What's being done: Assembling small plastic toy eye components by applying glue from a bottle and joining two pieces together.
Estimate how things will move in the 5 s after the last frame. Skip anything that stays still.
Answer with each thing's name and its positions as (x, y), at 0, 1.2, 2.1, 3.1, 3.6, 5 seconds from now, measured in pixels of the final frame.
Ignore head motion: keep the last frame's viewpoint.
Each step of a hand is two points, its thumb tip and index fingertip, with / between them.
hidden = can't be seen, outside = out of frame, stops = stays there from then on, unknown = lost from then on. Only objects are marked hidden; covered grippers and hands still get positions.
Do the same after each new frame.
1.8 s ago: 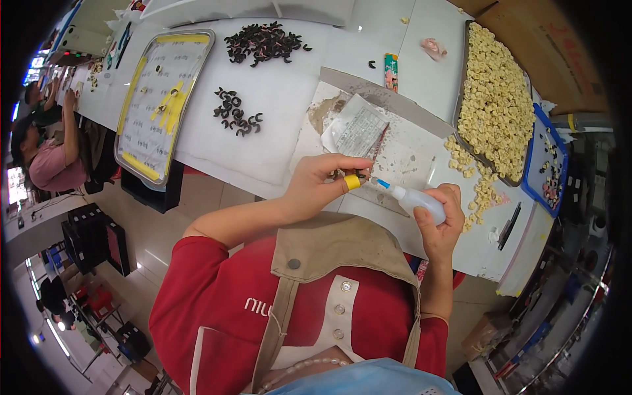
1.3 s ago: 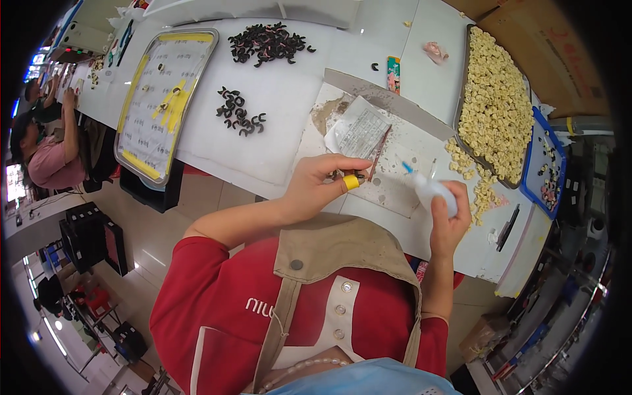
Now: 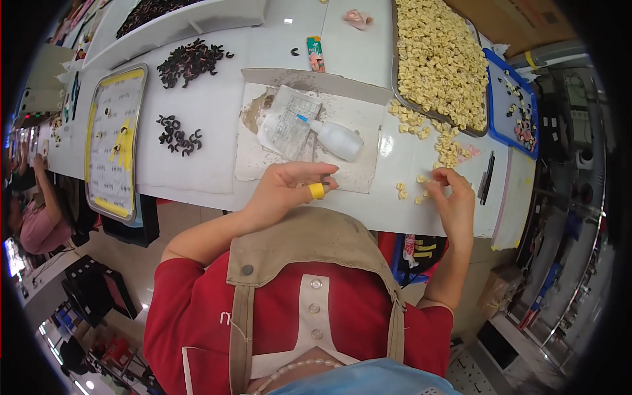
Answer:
black curved plastic piece: (326, 185) (337, 188) (336, 182) (327, 168) hidden hidden
cream plastic toy piece: (422, 179) (342, 186) (335, 188) (329, 173) hidden hidden
left hand: (323, 192)/(332, 170) (332, 193)/(345, 182) (330, 183)/(344, 181) (315, 170)/(334, 170) (165, 123)/(172, 110) (262, 159)/(265, 146)
right hand: (436, 185)/(440, 173) (337, 192)/(347, 178) (332, 194)/(345, 170) (334, 184)/(336, 165) (359, 171)/(360, 153) (346, 160)/(358, 142)

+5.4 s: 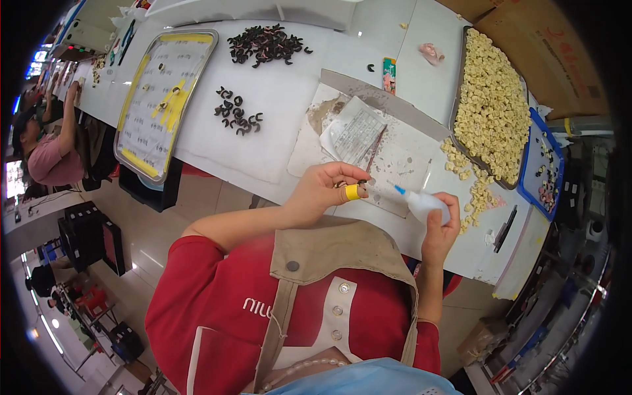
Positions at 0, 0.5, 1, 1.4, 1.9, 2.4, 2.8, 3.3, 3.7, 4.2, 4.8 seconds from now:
glue bottle with blue nozzle: (426, 206) (423, 218) (422, 218) (424, 219) (421, 217) (424, 220) (422, 224) (422, 224) (405, 176) (400, 167) (400, 167)
black curved plastic piece: (363, 185) (365, 190) (366, 191) (368, 191) (367, 190) (367, 191) (366, 192) (365, 192) (359, 188) (372, 191) (381, 196)
cream plastic toy piece: hidden hidden hidden hidden hidden hidden hidden hidden hidden (456, 222) (388, 201)
left hand: (360, 196)/(367, 179) (360, 201)/(370, 183) (361, 202)/(373, 184) (363, 203)/(373, 184) (363, 201)/(373, 184) (363, 203)/(373, 184) (360, 199)/(372, 182) (360, 201)/(372, 184) (354, 198)/(364, 182) (361, 195)/(375, 183) (371, 201)/(383, 188)
right hand: (432, 210)/(432, 201) (416, 219)/(432, 211) (410, 218)/(430, 212) (415, 219)/(431, 213) (412, 216)/(429, 211) (415, 219)/(432, 213) (411, 223)/(431, 218) (412, 224)/(430, 217) (409, 176)/(417, 169) (461, 227)/(466, 217) (393, 206)/(397, 189)

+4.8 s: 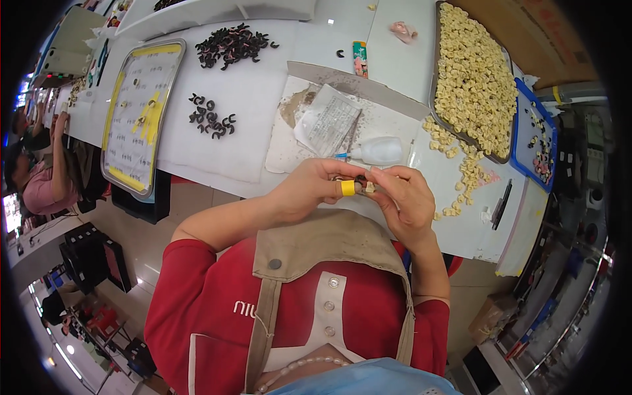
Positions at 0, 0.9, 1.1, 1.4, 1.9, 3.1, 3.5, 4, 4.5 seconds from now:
black curved plastic piece: (361, 183) (370, 201) (371, 196) (367, 200) (367, 197) (364, 187) (362, 189) (362, 193) hidden
cream plastic toy piece: (369, 188) (368, 206) (369, 200) (367, 205) (367, 200) (367, 191) (366, 192) (366, 197) hidden
left hand: (351, 189)/(363, 174) (362, 198)/(367, 202) (358, 194)/(362, 197) (359, 202)/(360, 204) (356, 197)/(362, 197) (353, 186)/(367, 175) (353, 188)/(370, 175) (355, 194)/(370, 176) (197, 107)/(201, 93)
right hand: (376, 192)/(376, 174) (364, 209)/(372, 193) (372, 201)/(377, 186) (369, 202)/(370, 189) (370, 203)/(370, 189) (367, 204)/(382, 174) (366, 204)/(383, 173) (365, 208)/(384, 183) (391, 184)/(412, 153)

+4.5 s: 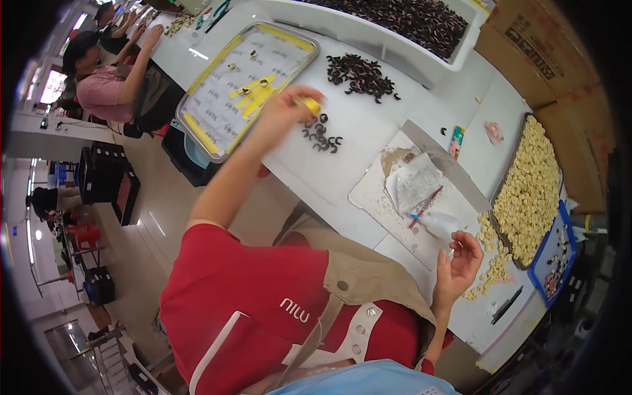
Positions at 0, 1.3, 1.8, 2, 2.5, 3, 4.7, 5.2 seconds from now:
glue bottle with blue nozzle: (440, 226) (441, 223) (453, 250) (465, 268) (456, 276) (452, 275) (459, 285) (460, 283)
black curved plastic piece: hidden (360, 152) (413, 238) (413, 237) (412, 238) (411, 239) (412, 246) (408, 241)
left hand: (312, 112)/(321, 102) (355, 153)/(363, 142) (406, 241)/(416, 234) (410, 242)/(419, 234) (406, 246)/(417, 235) (405, 248)/(417, 236) (404, 253)/(417, 241) unknown
right hand: (443, 254)/(468, 236) (454, 228)/(464, 216) (446, 255)/(457, 248) (460, 274)/(471, 266) (450, 279)/(464, 277) (442, 276)/(457, 275) (440, 283)/(457, 283) (441, 283)/(459, 283)

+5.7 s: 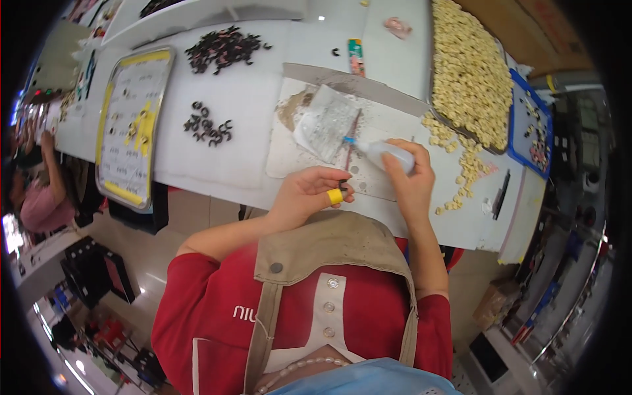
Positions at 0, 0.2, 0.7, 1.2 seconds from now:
black curved plastic piece: (343, 185) (341, 184) (355, 191) (359, 189)
cream plastic toy piece: hidden hidden (456, 172) (377, 194)
left hand: (340, 197)/(348, 179) (337, 195)/(344, 177) (351, 201)/(359, 183) (352, 199)/(362, 180)
right hand: (389, 158)/(397, 149) (417, 169)/(424, 159) (453, 180)/(455, 173) (375, 201)/(378, 185)

